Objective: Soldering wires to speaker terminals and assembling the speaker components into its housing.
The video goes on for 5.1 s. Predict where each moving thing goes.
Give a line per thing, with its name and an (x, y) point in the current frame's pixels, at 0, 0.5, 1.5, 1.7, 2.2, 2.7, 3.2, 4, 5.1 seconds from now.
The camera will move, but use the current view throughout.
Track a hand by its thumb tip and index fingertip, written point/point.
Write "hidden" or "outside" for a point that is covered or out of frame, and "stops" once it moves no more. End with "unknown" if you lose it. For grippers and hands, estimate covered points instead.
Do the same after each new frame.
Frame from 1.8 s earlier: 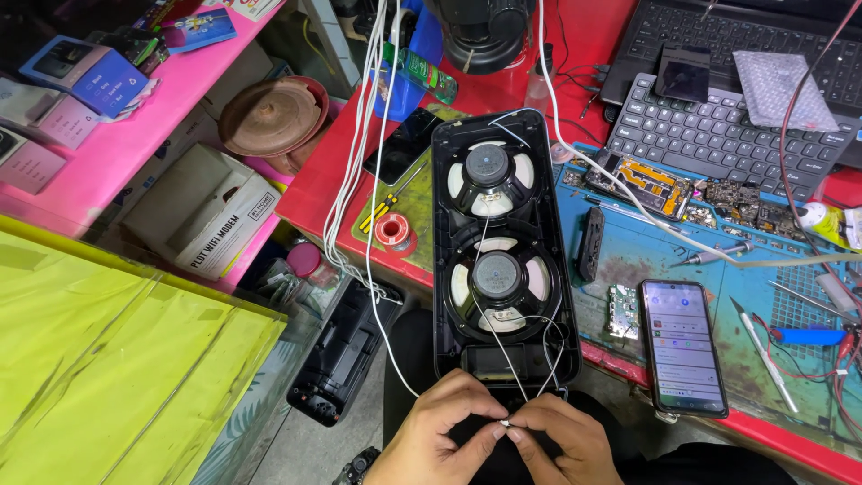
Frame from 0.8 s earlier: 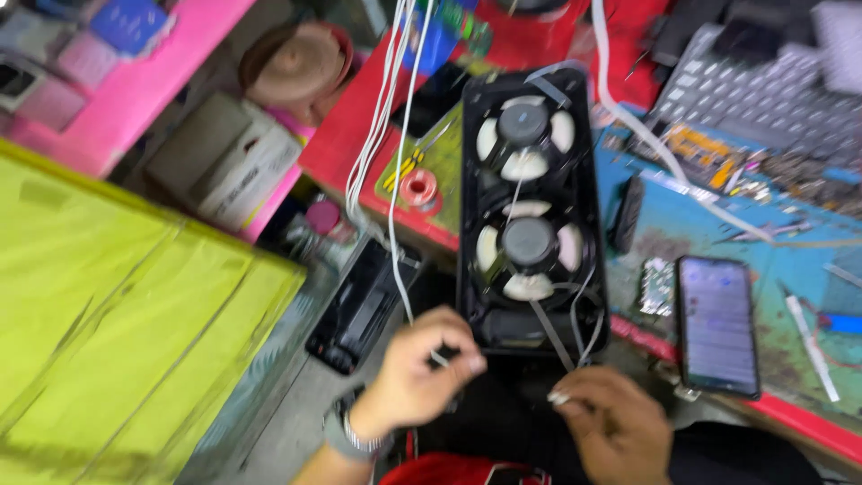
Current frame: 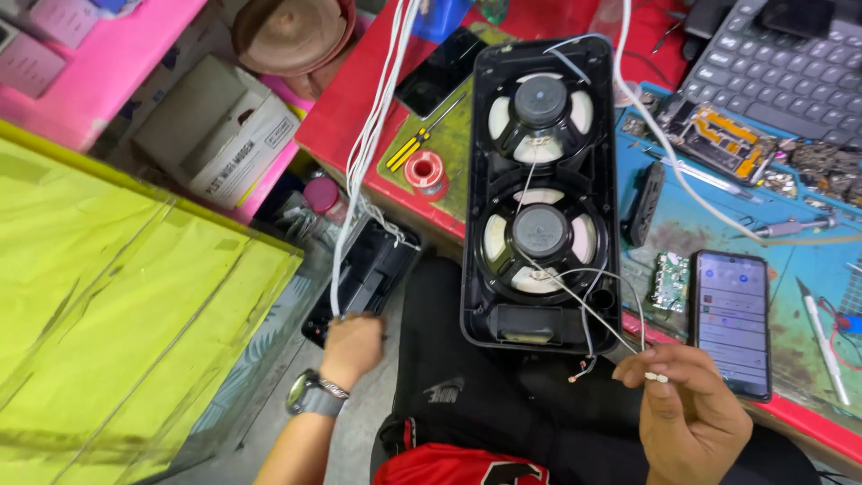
left hand: (378, 342)/(379, 338) (505, 377)/(521, 355) (475, 381)/(519, 377) (486, 380)/(484, 368) (471, 372)/(477, 390) (556, 342)/(560, 343) (556, 317)/(554, 316) (547, 324)/(542, 324) (574, 328)/(576, 331)
right hand: (655, 377)/(651, 367) (516, 411)/(510, 401) (595, 387)/(608, 365) (572, 387)/(572, 361) (658, 407)/(646, 388) (629, 328)/(626, 327) (580, 333)/(595, 338) (579, 340)/(582, 340) (595, 333)/(592, 330)

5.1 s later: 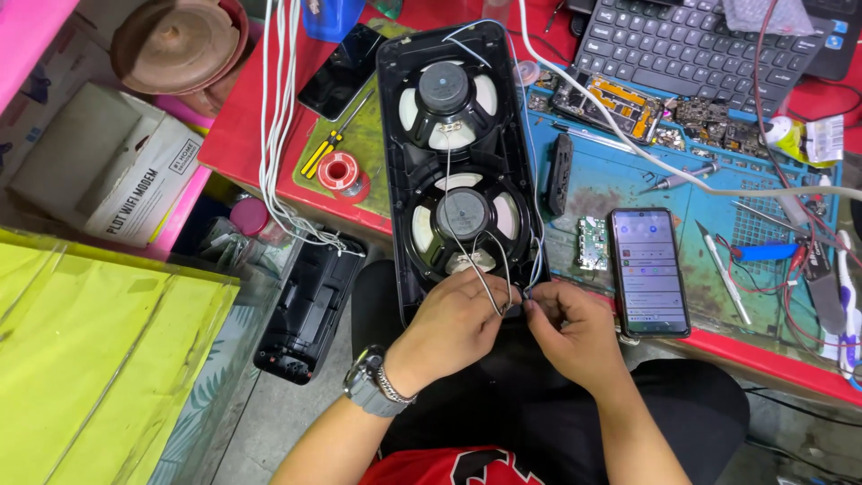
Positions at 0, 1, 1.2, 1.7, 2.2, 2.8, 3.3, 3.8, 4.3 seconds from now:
left hand: (505, 301)/(507, 304) (509, 311)/(505, 308) (508, 311)/(507, 310) (515, 304)/(506, 301) (512, 300)/(515, 289) (525, 295)/(519, 284) (521, 281)/(515, 285) (522, 287)/(497, 276) (531, 290)/(524, 260)
right hand: (530, 303)/(527, 301) (523, 305)/(520, 300) (520, 304)/(516, 298) (559, 309)/(559, 298) (487, 334)/(488, 317) (455, 378)/(452, 375) (486, 368)/(481, 376) (500, 331)/(487, 328) (500, 345)/(490, 345)

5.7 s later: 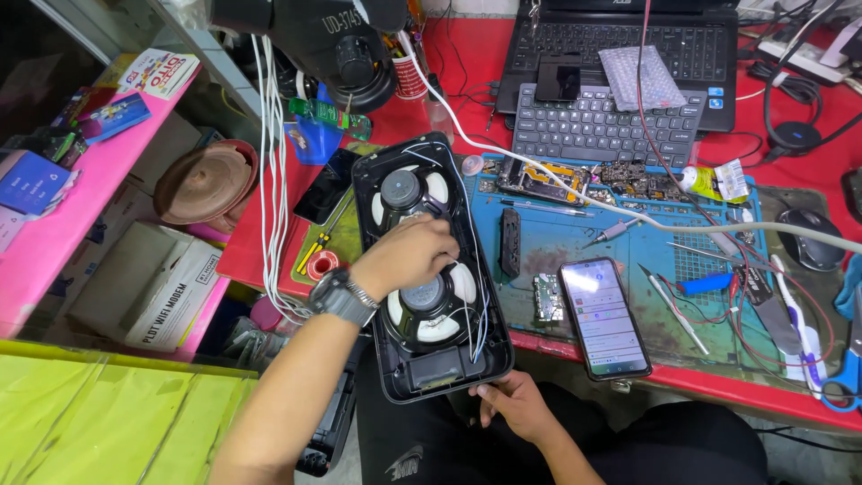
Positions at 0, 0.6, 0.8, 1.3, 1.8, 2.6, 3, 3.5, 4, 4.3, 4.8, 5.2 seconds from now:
black speaker front housing with drivers and wires: (428, 264) (430, 260) (429, 259) (428, 256) (428, 257) (428, 257) (429, 257) (431, 255) (430, 255) (430, 255) (425, 259) (402, 250)
left hand: (445, 258)/(449, 263) (458, 300)/(483, 278) (466, 313)/(477, 299) (478, 338)/(480, 312) (451, 328)/(466, 319) (446, 328)/(469, 315) (444, 335)/(477, 310) (442, 338)/(476, 306) (469, 387)/(485, 340) (473, 388)/(480, 343) (454, 380)/(464, 347) (423, 377)/(386, 339)
right hand: (477, 388)/(471, 393) (474, 401)/(466, 408) (473, 403)/(465, 408) (474, 396)/(464, 398) (476, 396)/(466, 406) (472, 400)/(460, 400) (473, 402)/(462, 408) (473, 408)/(464, 415) (473, 411)/(460, 414) (472, 417)/(465, 420) (474, 419)/(463, 413) (531, 369)/(507, 359)

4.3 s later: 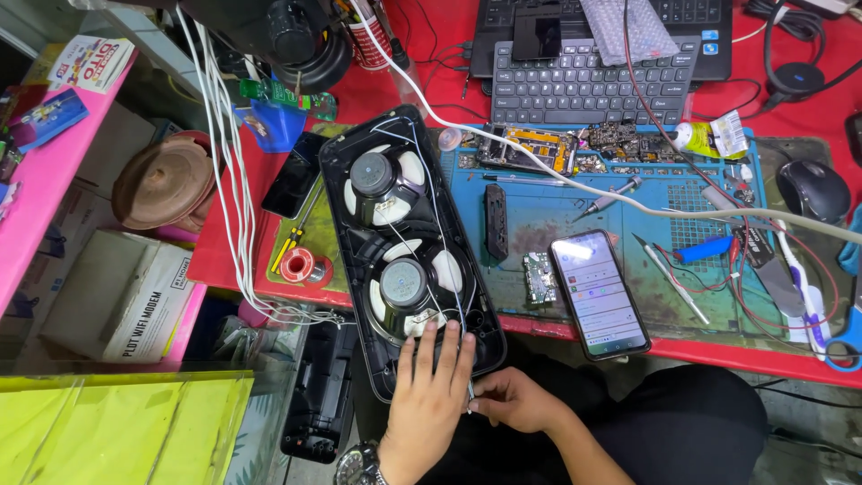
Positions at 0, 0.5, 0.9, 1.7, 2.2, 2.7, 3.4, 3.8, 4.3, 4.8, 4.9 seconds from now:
black speaker front housing with drivers and wires: (408, 245) (401, 253) (370, 251) (257, 255) (320, 250) (326, 243) (354, 238) (374, 243) stops
left hand: (467, 381)/(469, 336) (444, 378)/(452, 343) (408, 384)/(362, 352) (266, 380)/(214, 377) (357, 393)/(284, 372) (385, 359)/(314, 346) (351, 341)/(328, 337) (381, 367)/(355, 345) (391, 379)/(365, 353) (383, 385)/(368, 359) (386, 387)/(367, 357)
right hand: (468, 407)/(462, 410) (471, 409)/(459, 404) (525, 354)/(500, 345) (478, 375)/(459, 371) (470, 381)/(456, 380) (472, 381)/(458, 377) (471, 385)/(457, 379) (465, 390)/(453, 385) (498, 367)/(494, 351) (526, 294)/(550, 275) (530, 292)/(553, 275)

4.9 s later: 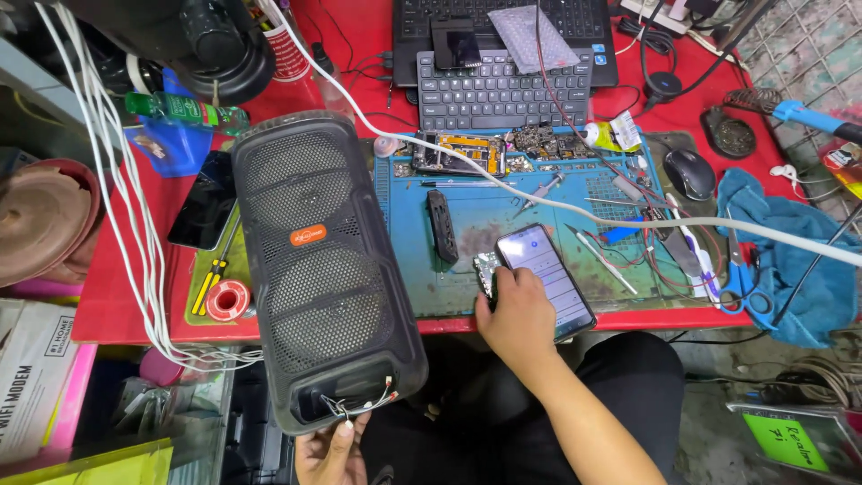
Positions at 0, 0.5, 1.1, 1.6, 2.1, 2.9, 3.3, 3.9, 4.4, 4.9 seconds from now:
black speaker front housing with drivers and wires: (322, 265) (322, 263) (318, 262) (315, 269) (315, 268) (321, 266) (305, 285) (310, 135) (315, 113) (322, 116)
small green circuit board: (488, 271) (493, 294) (474, 289) stops
blue battery with red and black leads: (622, 232) (622, 232) (622, 232) (622, 232) (622, 232) (679, 210) (577, 326) hidden hidden (341, 403)
left hand: (349, 423)/(322, 394) (367, 426)/(341, 404) (440, 446)/(433, 426) (332, 436)/(302, 419) (332, 424)/(294, 415) (318, 422)/(292, 406) (293, 437)/(242, 388) (217, 214)/(149, 183) (204, 175)/(140, 149) (235, 191)/(181, 164)
right hand: (481, 296)/(499, 276) (495, 318)/(505, 292) (469, 313)/(485, 290) (643, 262)/(640, 248) (643, 244)/(643, 235) (675, 214)/(717, 184) (592, 315)/(577, 277) (393, 336)/(374, 356) (323, 318)/(306, 332) (308, 285)/(298, 301)

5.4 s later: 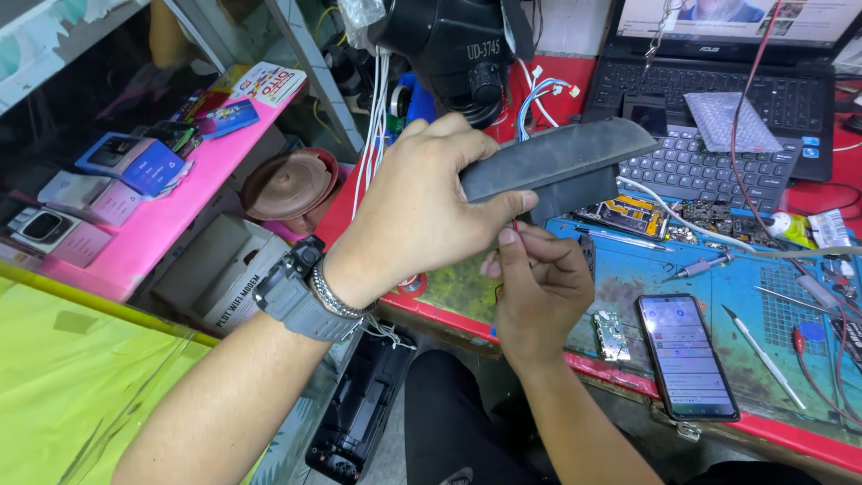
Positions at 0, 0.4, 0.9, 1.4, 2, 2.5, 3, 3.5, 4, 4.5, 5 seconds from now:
black speaker front housing with drivers and wires: (555, 168) (564, 179) (561, 182) (556, 225) (552, 251) (550, 236) (528, 167) (536, 172) (537, 181) (554, 187) (542, 139)
blue battery with red and black leads: hidden hidden hidden hidden (498, 358) (523, 356) (525, 336) (567, 223) (513, 236) (512, 210) (510, 184)
left hand: (528, 202)/(500, 178) (538, 215)/(509, 188) (535, 220)/(504, 195) (541, 276)/(514, 257) (520, 326)/(501, 309) (501, 286)/(491, 274) (481, 197)/(472, 188) (484, 205)/(492, 173) (483, 218)/(491, 177) (490, 230)/(507, 179) (489, 202)/(487, 129)
right hand: (507, 236)/(515, 248) (504, 254)/(507, 257) (504, 247)/(506, 241) (512, 285)/(526, 277) (515, 324)/(512, 335) (491, 343)/(500, 339) (541, 337)/(524, 322) (569, 234)/(562, 220) (543, 228)/(534, 235) (555, 225)/(561, 204) (509, 180)/(510, 181)

